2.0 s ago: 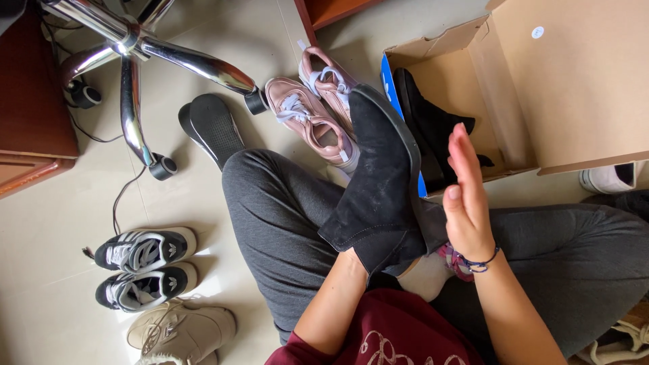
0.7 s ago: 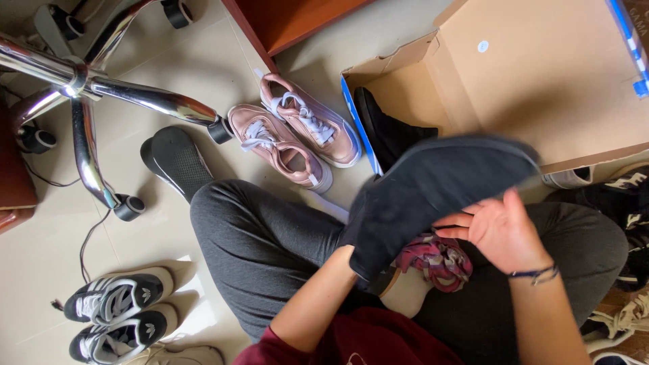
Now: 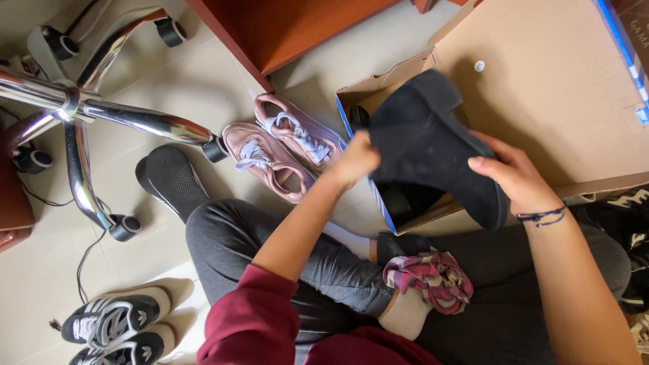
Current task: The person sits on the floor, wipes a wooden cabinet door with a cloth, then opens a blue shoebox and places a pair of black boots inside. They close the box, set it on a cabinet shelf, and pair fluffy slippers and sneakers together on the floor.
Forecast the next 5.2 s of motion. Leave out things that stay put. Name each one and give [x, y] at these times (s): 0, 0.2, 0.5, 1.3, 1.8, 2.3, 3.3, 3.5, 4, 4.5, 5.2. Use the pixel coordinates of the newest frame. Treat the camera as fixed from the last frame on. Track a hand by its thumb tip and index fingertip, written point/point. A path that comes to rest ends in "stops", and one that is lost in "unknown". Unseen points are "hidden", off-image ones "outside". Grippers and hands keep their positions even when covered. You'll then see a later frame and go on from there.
black suede ankle boot: [431, 144] [429, 128] [417, 115] [406, 110] [401, 106] [419, 120] stops
white canvas sneaker: hidden hidden hidden hidden hidden [555, 133] [555, 133] [555, 133] outside [520, 257] [397, 168]
left hand: [381, 157]/[397, 146] [380, 113]/[388, 112] [392, 120]/[372, 107] [411, 171]/[388, 118] [405, 173]/[379, 123] [438, 189]/[447, 166] [488, 171]/[486, 165] [497, 178]/[510, 171] [540, 273]/[555, 273] [429, 290]/[416, 276] [326, 95]/[342, 90]
right hand: [474, 163]/[466, 136] [459, 149]/[465, 119] [436, 139]/[449, 99] [417, 164]/[411, 125] [414, 134]/[406, 112] [460, 206]/[455, 201] [506, 168]/[514, 159] [517, 161]/[513, 155] outside/[648, 169] [621, 292]/[568, 216] [449, 211]/[449, 198]

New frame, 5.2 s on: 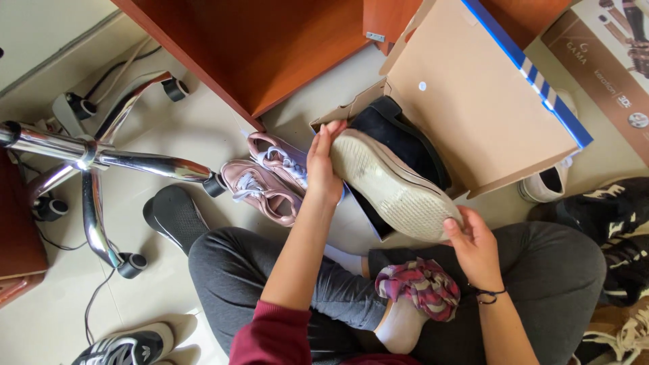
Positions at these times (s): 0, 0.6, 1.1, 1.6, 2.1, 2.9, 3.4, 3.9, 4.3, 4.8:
white canvas sneaker: [396, 186] [374, 166] [370, 163] [394, 149] [409, 140] [381, 158] [377, 162] [379, 162] [382, 171] [374, 175]
left hand: [323, 128]/[337, 122] [350, 116]/[341, 108] [352, 118]/[343, 111] [396, 112]/[377, 92] [401, 109]/[373, 89] [369, 125]/[349, 106] [356, 137]/[351, 110] [366, 129]/[354, 105] [376, 135]/[353, 108] [387, 156]/[381, 146]
right hand: [449, 222]/[449, 209] [404, 201]/[407, 185] [372, 205]/[395, 151] [385, 196]/[420, 142] [412, 184]/[431, 136] [385, 202]/[393, 165] [382, 205]/[381, 170] [381, 203]/[378, 172] [376, 205]/[375, 177] [388, 199]/[403, 162]

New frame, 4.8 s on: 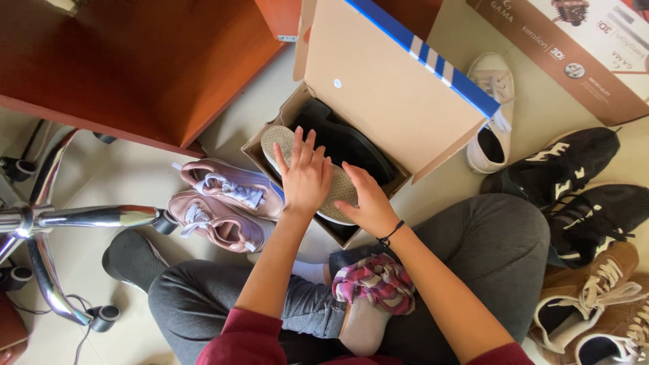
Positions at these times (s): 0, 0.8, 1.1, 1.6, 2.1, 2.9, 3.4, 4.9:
white canvas sneaker: [491, 112] [491, 112] [491, 112] [488, 116] [555, 166] [425, 266] [383, 257] [370, 219]
left hand: [328, 159]/[321, 149] [517, 184]/[527, 169] [466, 172]/[477, 154] [472, 166]/[484, 150] [551, 195]/[559, 173] [381, 243]/[391, 240] [387, 253]/[364, 221] [300, 203]/[302, 192]
right hand: [336, 203]/[345, 162] [530, 158]/[529, 148] [511, 155]/[507, 146] [518, 172]/[515, 142] [512, 205]/[620, 170] [405, 298]/[480, 250] [383, 289]/[421, 239] [404, 257]/[450, 217]

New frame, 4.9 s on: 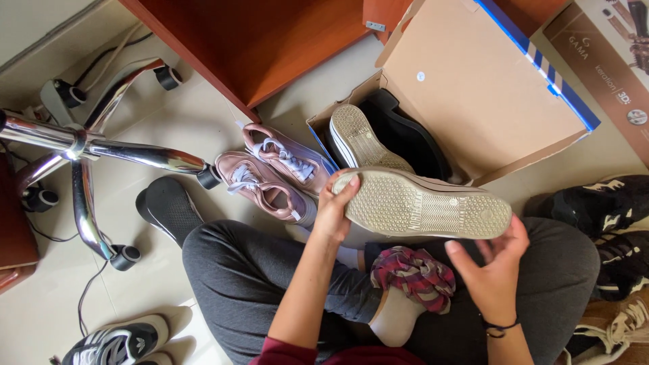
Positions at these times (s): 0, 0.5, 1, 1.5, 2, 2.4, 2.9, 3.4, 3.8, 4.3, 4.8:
white canvas sneaker: [363, 145] [371, 172] [367, 160] [369, 162] [368, 165] [371, 167] stops
white canvas sneaker: [424, 205] [408, 145] [405, 115] [399, 123] [401, 128] [399, 129] [397, 132] [398, 131] [395, 135] [397, 129] [397, 125]
left hand: [352, 181]/[353, 172] [357, 109]/[377, 118] [398, 173]/[392, 155] [403, 176]/[394, 162] [400, 175]/[390, 161] [397, 175]/[392, 164] [389, 159]/[381, 138] [389, 148]/[375, 116] [385, 147]/[366, 116] [383, 152]/[364, 112] [383, 148]/[356, 111]
right hand: [454, 245]/[506, 214] [425, 192]/[441, 140] [409, 156]/[428, 111] [401, 158]/[410, 123] [403, 163]/[415, 131] [406, 164]/[415, 134] [400, 165]/[406, 136] [400, 165]/[413, 131] [405, 164]/[416, 141] [404, 161]/[410, 138] [404, 160]/[405, 137]

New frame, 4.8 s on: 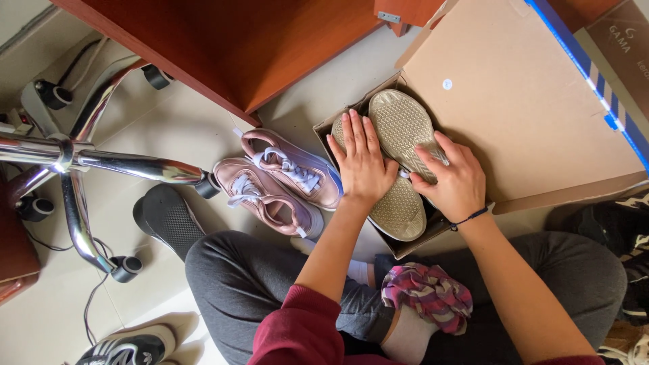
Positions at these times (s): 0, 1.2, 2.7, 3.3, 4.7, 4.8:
blue shoebox with white stripes: [434, 140] [434, 140] [394, 169] [399, 163] [403, 167] [406, 171]
left hand: [391, 159]/[362, 118] [370, 157]/[356, 129] [337, 184]/[325, 165] [366, 178]/[351, 181] [353, 169]/[328, 159] [352, 168]/[328, 158]
right hand: [415, 174]/[417, 150] [442, 162]/[441, 144] [383, 266]/[385, 219] [392, 254]/[371, 212] [385, 266]/[374, 226] [385, 267]/[374, 227]

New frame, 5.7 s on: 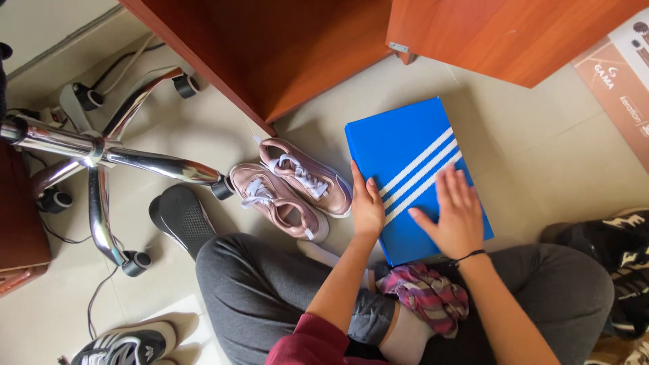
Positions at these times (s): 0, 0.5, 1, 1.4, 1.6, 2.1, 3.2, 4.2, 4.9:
blue shoebox with white stripes: [418, 177] [413, 174] [412, 171] [408, 178] [421, 185] [372, 127] [289, 20] outside outside
left hand: [370, 177]/[349, 160] [367, 193]/[359, 186] [362, 195]/[355, 188] [349, 200]/[369, 196] [358, 211]/[368, 194] [307, 173]/[313, 151] [256, 41]/[234, 14] outside outside
right hand: [412, 209]/[436, 171] [472, 185]/[461, 186] [481, 177]/[458, 181] [471, 220]/[462, 177] [484, 238]/[474, 187] [451, 170]/[435, 137] [333, 101]/[310, 28] [285, 20]/outside outside

